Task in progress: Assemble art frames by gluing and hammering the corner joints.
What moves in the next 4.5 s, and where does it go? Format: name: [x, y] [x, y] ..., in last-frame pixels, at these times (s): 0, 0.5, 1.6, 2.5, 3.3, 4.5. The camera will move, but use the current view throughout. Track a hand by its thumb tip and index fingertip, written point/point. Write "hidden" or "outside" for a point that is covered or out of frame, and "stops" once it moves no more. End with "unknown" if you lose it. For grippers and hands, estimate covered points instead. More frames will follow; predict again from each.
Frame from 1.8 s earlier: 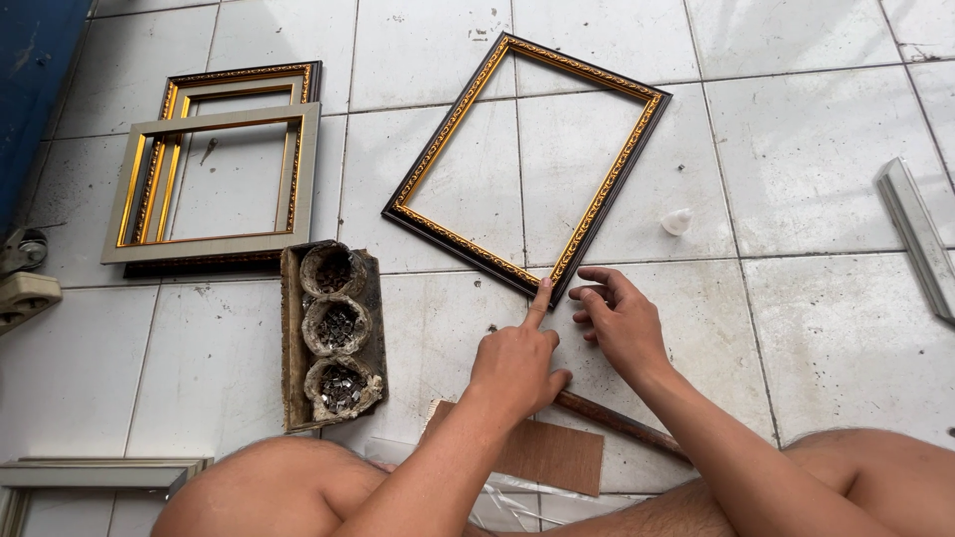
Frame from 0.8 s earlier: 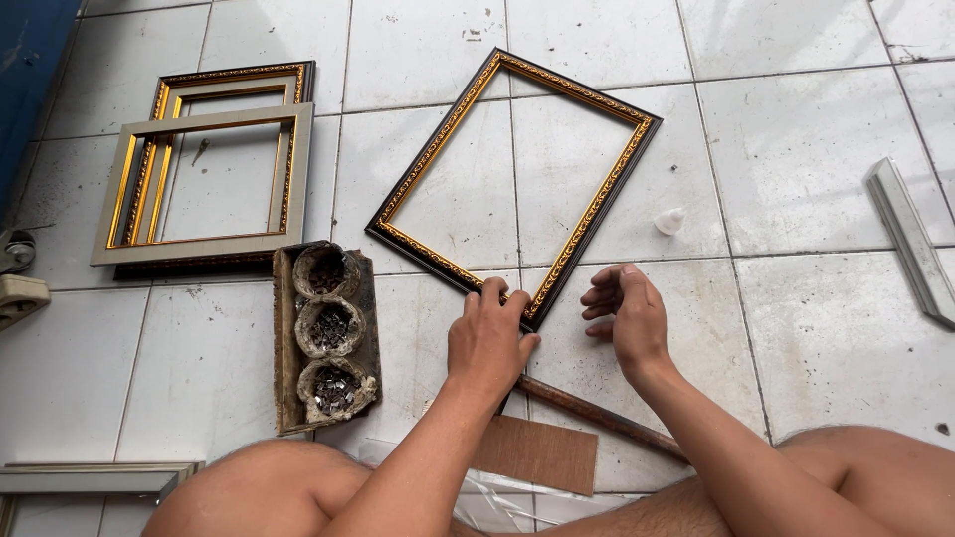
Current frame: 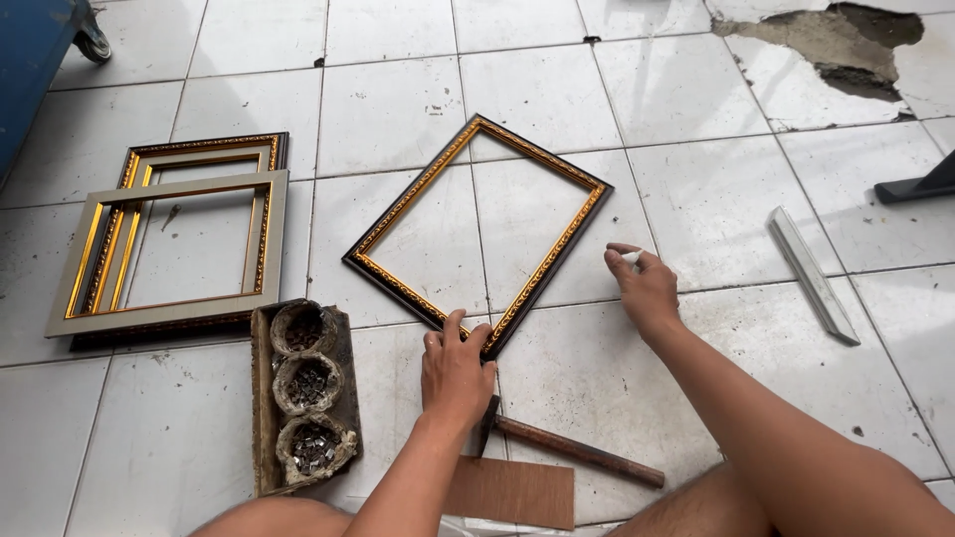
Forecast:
black and gold picture frame with white back: [479, 228] [556, 246] [532, 237] [472, 272] [455, 342] [461, 289]
small white glue bottle: [630, 258] [696, 309] [746, 232] [643, 312] [645, 375] [608, 342]
left hand: [486, 367]/[485, 334] [470, 365]/[470, 326] [648, 194]/[602, 153] [534, 360]/[575, 326] [470, 378]/[469, 409] [537, 395]/[529, 369]
right hand: [610, 252]/[612, 254] [683, 292]/[675, 284] [746, 214]/[726, 216] [624, 306]/[621, 309] [624, 378]/[627, 361] [607, 389]/[608, 368]

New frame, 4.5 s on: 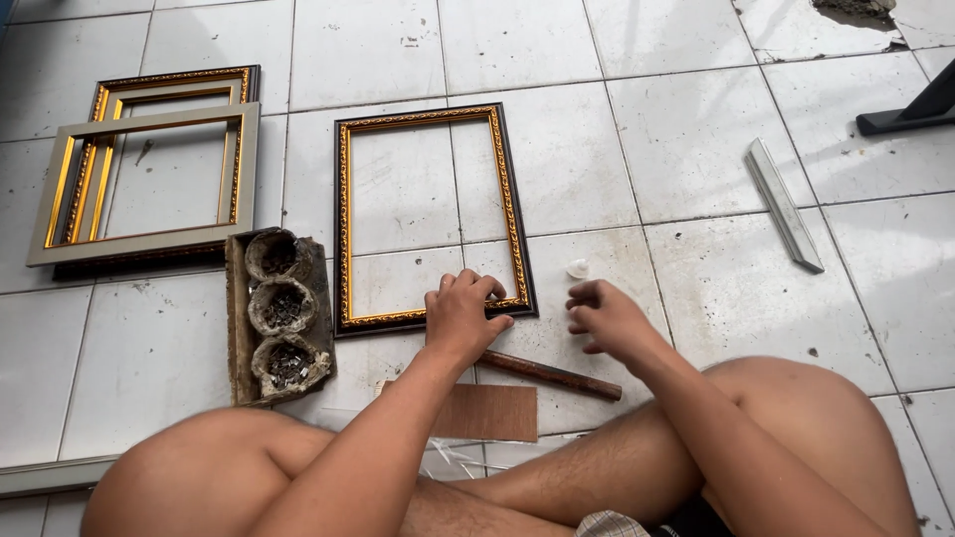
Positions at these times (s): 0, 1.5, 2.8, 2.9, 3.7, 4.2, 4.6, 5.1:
small white glue bottle: [576, 270] [576, 270] [576, 270] [576, 270] [576, 270] [574, 267] [556, 303] [552, 306]
left hand: [506, 321]/[498, 297] [512, 319]/[508, 298] [514, 316]/[522, 292] stops
right hand: [571, 312]/[575, 295] [536, 300]/[532, 280] [547, 323]/[540, 292] [548, 316]/[542, 284] [592, 296]/[612, 261] [562, 271]/[565, 268] [551, 317]/[561, 314] [548, 318]/[554, 311]

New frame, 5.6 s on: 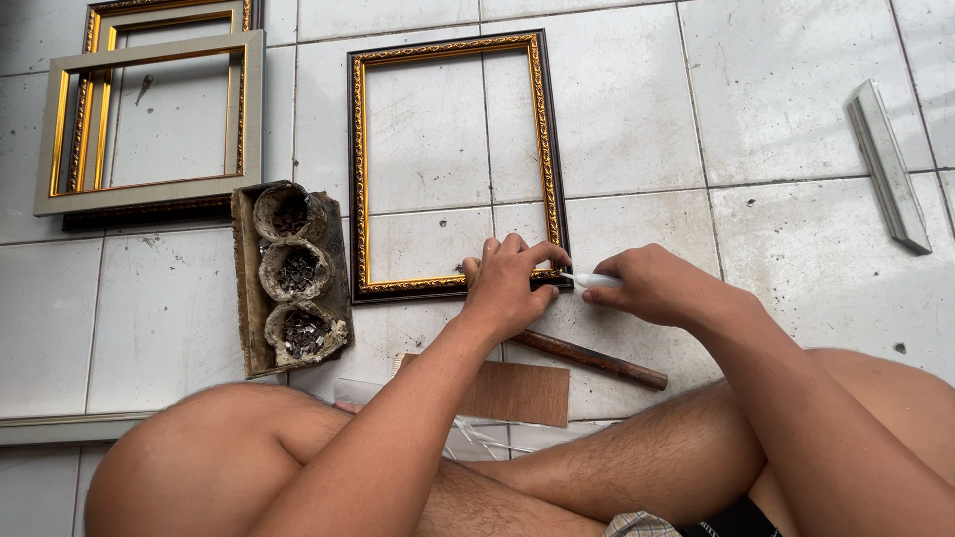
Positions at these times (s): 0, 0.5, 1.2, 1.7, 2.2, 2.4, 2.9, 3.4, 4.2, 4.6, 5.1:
small white glue bottle: [597, 280] [598, 278] [597, 277] [599, 275] [613, 250] [608, 246] [626, 229] [648, 214] stops
right hand: [588, 295]/[597, 284] [582, 294]/[595, 284] [583, 292]/[593, 281] [587, 293]/[593, 281] [592, 272]/[595, 266] [567, 267]/[592, 260] [592, 257]/[605, 249] [631, 225]/[631, 202] [575, 263]/[593, 301] [560, 263]/[587, 278] [608, 237]/[616, 289]

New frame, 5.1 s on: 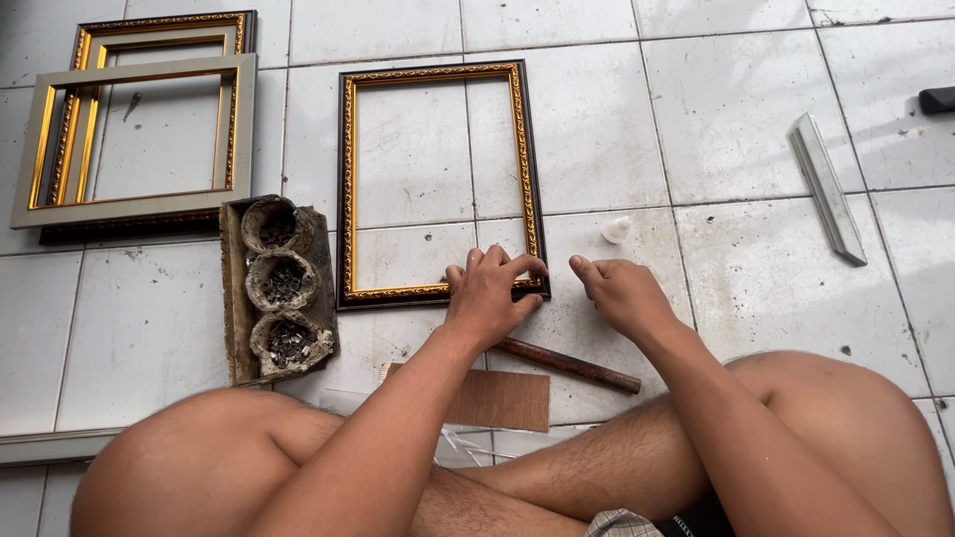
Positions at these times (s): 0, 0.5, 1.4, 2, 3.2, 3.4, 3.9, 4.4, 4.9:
black and gold picture frame with white back: [440, 180] [444, 176] [444, 176] [442, 170] [460, 212] [457, 235] [479, 212] [716, 133] [755, 141]
left hand: [538, 297]/[542, 272] [539, 297]/[541, 271] [540, 303]/[540, 275] [532, 295]/[540, 266] [528, 381]/[507, 355] [503, 359]/[481, 353] [488, 343]/[471, 315] [472, 337]/[449, 280] [498, 328]/[452, 257]
right hand: [582, 251]/[590, 300] [581, 262]/[584, 300] [574, 273]/[581, 299] [565, 280]/[570, 272] [563, 263]/[537, 298] [552, 296]/[530, 321] [603, 306]/[532, 317] [584, 351]/[570, 325] [568, 350]/[561, 319]

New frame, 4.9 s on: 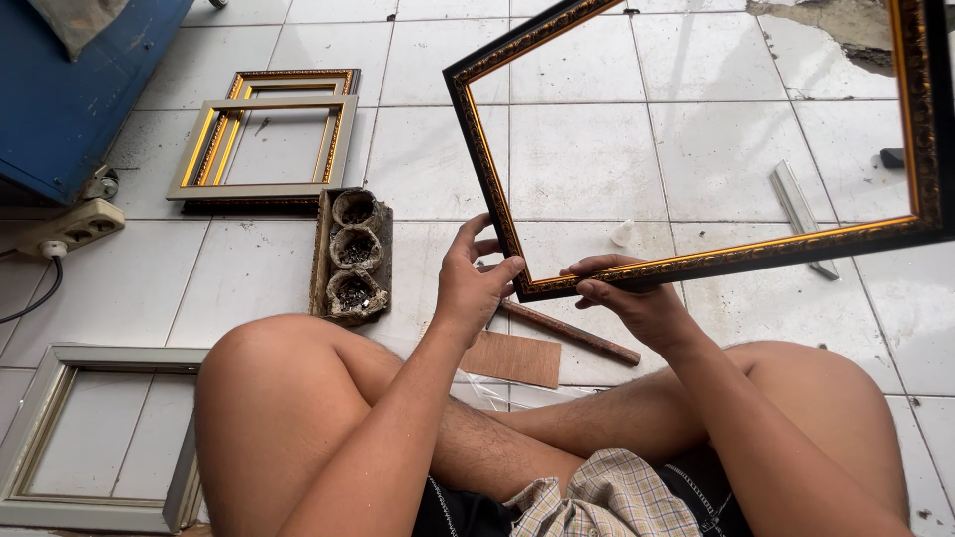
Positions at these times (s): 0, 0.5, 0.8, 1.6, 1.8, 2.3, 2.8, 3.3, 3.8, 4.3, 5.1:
black and gold picture frame with white back: [701, 131] [702, 135] [649, 153] [338, 346] [347, 338] [379, 309] [393, 288] [388, 295] stops
small white glue bottle: [622, 234] [622, 234] [622, 234] [622, 234] [622, 234] [615, 207] [614, 213] [611, 218] [613, 213] stops
left hand: [523, 262]/[494, 215] [513, 262]/[480, 203] [541, 303]/[524, 226] [558, 272]/[523, 232] [563, 274]/[531, 233] [578, 257]/[547, 210] stops
right hand: [574, 286]/[571, 268] [561, 288]/[560, 269] [537, 298]/[533, 280] [613, 247]/[605, 217] [647, 236]/[656, 217] [607, 197]/[603, 204] [595, 220]/[593, 225] [591, 228]/[595, 236] [589, 225]/[608, 246] stops

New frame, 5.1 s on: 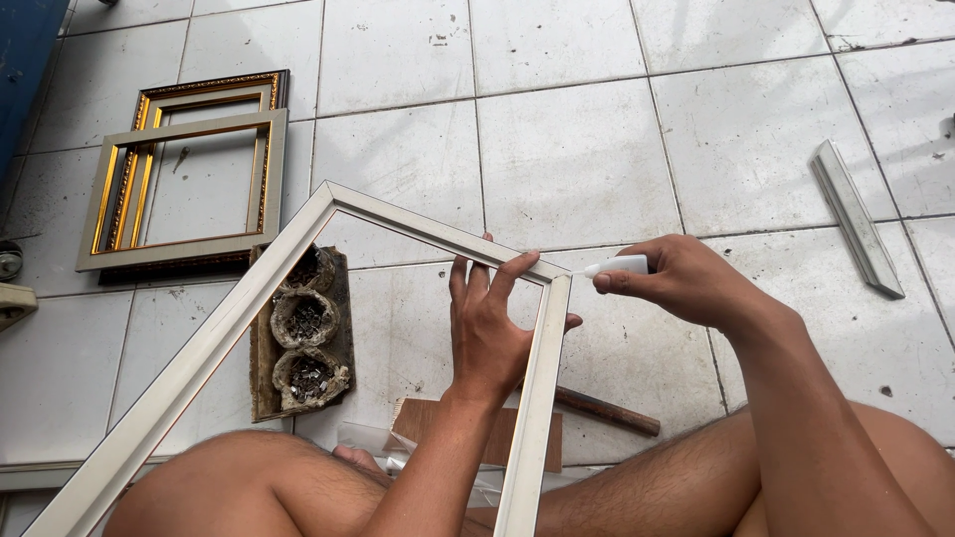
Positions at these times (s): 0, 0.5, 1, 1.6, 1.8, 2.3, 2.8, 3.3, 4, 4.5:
black and gold picture frame with white back: [328, 418] [328, 418] [329, 417] [326, 427] [329, 427] [343, 418] [310, 409] [633, 106] [575, 236] [537, 238]
small white glue bottle: [619, 267] [619, 266] [640, 245] [636, 262] stops
left hand: [578, 320]/[531, 257] [577, 319]/[530, 256] [573, 316]/[526, 253] [570, 315]/[524, 255] [573, 316]/[526, 254] [569, 306]/[533, 250] [532, 301]/[498, 271] [507, 308]/[453, 282] [394, 311]/[423, 299] [420, 326]/[449, 321]
right hand: [591, 285]/[614, 304] [591, 282]/[619, 306] [610, 245]/[619, 269] [629, 280]/[624, 254] [680, 226]/[674, 194] [546, 249]/[550, 239] [552, 308]/[531, 260] [617, 268]/[582, 280] [675, 306]/[637, 306] [540, 390]/[537, 316]

